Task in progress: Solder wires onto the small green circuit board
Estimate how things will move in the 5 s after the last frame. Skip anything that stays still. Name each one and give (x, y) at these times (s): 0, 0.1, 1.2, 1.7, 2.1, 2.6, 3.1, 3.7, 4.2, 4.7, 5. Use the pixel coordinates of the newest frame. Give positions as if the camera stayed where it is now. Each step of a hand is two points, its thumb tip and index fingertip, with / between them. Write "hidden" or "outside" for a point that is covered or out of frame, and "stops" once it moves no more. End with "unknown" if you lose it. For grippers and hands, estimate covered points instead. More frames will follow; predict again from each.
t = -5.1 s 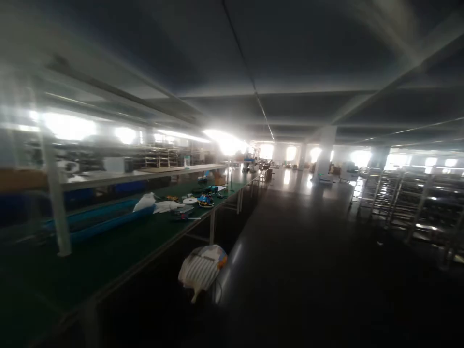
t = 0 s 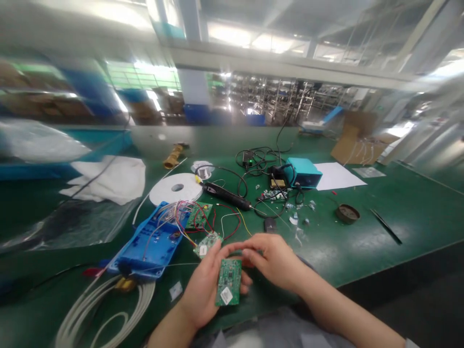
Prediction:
small green circuit board: (229, 281) (231, 286) (234, 268) stops
blue-handled soldering iron: (285, 172) (285, 172) (285, 172) (308, 172) (337, 173) (321, 198) (312, 207) (234, 192) (260, 183) (257, 194) (244, 209)
blue plastic enclosure: (154, 242) (154, 242) (154, 242) (154, 242) (154, 242) (154, 238) (103, 222) (116, 228) stops
black electric screwdriver: (225, 195) (225, 195) (225, 195) (225, 195) (225, 195) (225, 195) (225, 195) (221, 186) (247, 175) (250, 184) (250, 184)
strand of silver solder wire: hidden hidden hidden hidden hidden hidden hidden (208, 175) (218, 193) (171, 135) (222, 221)
small solder spool: (203, 170) (203, 170) (203, 170) (203, 170) (203, 170) (203, 170) (203, 170) (204, 168) (213, 182) stops
wired circuit board with white label: (207, 246) (207, 246) (207, 246) (207, 246) (207, 246) (207, 246) (172, 221) hidden hidden (170, 227) (170, 227)
right hand: (246, 252)/(238, 256) (244, 264)/(235, 270) (258, 195)/(257, 192) unknown

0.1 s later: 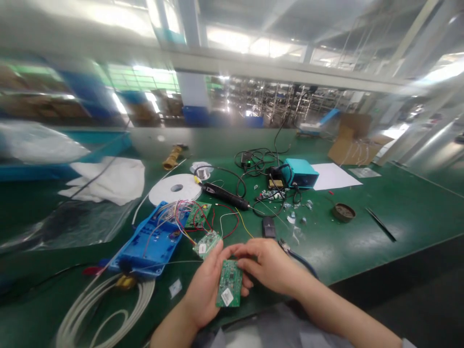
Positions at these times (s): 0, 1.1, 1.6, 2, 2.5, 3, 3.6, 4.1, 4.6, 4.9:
small green circuit board: (230, 284) (233, 267) stops
blue-handled soldering iron: (283, 172) (283, 172) (305, 172) (331, 172) (317, 196) (309, 205) (232, 193) (258, 183) (255, 193) (242, 208)
blue plastic enclosure: (153, 241) (153, 241) (153, 241) (153, 241) (153, 239) (102, 222) (115, 229) stops
black electric screwdriver: (225, 195) (225, 195) (225, 195) (225, 195) (225, 195) (225, 195) (219, 186) (245, 175) (248, 184) (248, 184)
strand of silver solder wire: hidden hidden hidden hidden hidden hidden (206, 176) (216, 193) (170, 136) (220, 218)
small solder spool: (202, 171) (202, 171) (202, 171) (202, 171) (202, 171) (202, 171) (202, 169) (212, 183) stops
wired circuit board with white label: (207, 245) (207, 245) (207, 245) (207, 245) (207, 245) (171, 221) hidden hidden (169, 228) (169, 228)
right hand: (242, 260)/(234, 266) (255, 195)/(254, 192) unknown

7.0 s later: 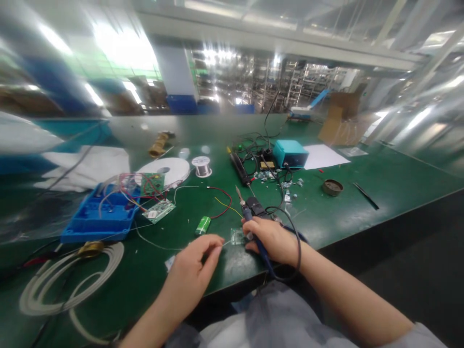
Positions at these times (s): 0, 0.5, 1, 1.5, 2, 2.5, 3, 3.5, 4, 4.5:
small green circuit board: (238, 237) (240, 250) (246, 240) stops
blue-handled soldering iron: (254, 228) (254, 229) (310, 272) (299, 270) (298, 267) (298, 266) (298, 266) (296, 265) stops
strand of silver solder wire: (223, 244) (221, 253) (193, 247) (193, 247) stops
left hand: (220, 251)/(222, 249) (214, 265)/(212, 261) (246, 253)/(246, 255) (245, 250)/(245, 256) (245, 249)/(246, 255) (245, 248)/(246, 250) (245, 248)/(246, 252) (245, 247)/(247, 251) (244, 247)/(248, 249) (247, 245)/(250, 246)
right hand: (250, 244)/(244, 236) (258, 243)/(248, 238) (310, 273)/(304, 259) (299, 272)/(293, 263) stops

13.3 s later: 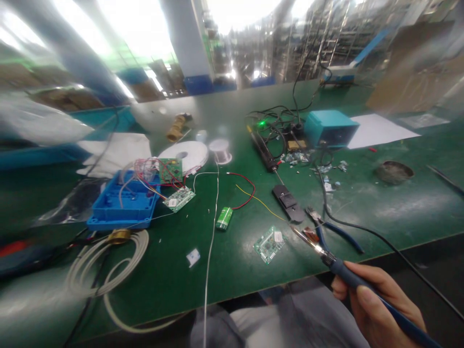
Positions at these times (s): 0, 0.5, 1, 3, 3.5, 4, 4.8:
small green circuit board: (269, 244) (269, 244) (269, 244) (269, 244) (269, 244) (271, 248) (289, 244)
blue-handled soldering iron: (353, 279) (353, 282) (362, 282) hidden hidden (345, 279) (384, 309)
strand of silver solder wire: hidden hidden (183, 252) (196, 252) (197, 252) (202, 250) (230, 235)

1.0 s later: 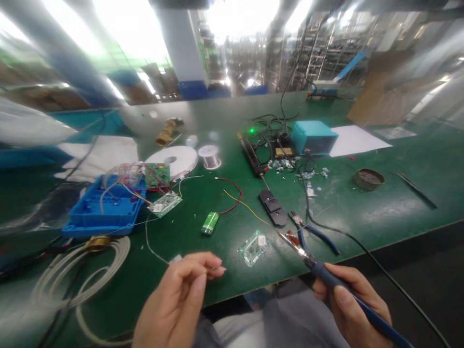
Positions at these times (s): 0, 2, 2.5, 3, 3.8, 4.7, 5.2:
small green circuit board: (253, 248) (253, 248) (253, 248) (255, 252) (271, 248) stops
blue-handled soldering iron: (334, 282) hidden hidden (319, 280) (352, 307) (343, 306) (342, 305)
strand of silver solder wire: (161, 258) (177, 258) (178, 258) (184, 256) (211, 240) (221, 236) (221, 234)
left hand: (199, 279)/(205, 276) (225, 273)/(234, 263) (225, 275)/(236, 263) (231, 280)/(242, 268) (267, 270)/(273, 272) (273, 262)/(280, 263) (274, 263)/(281, 261)

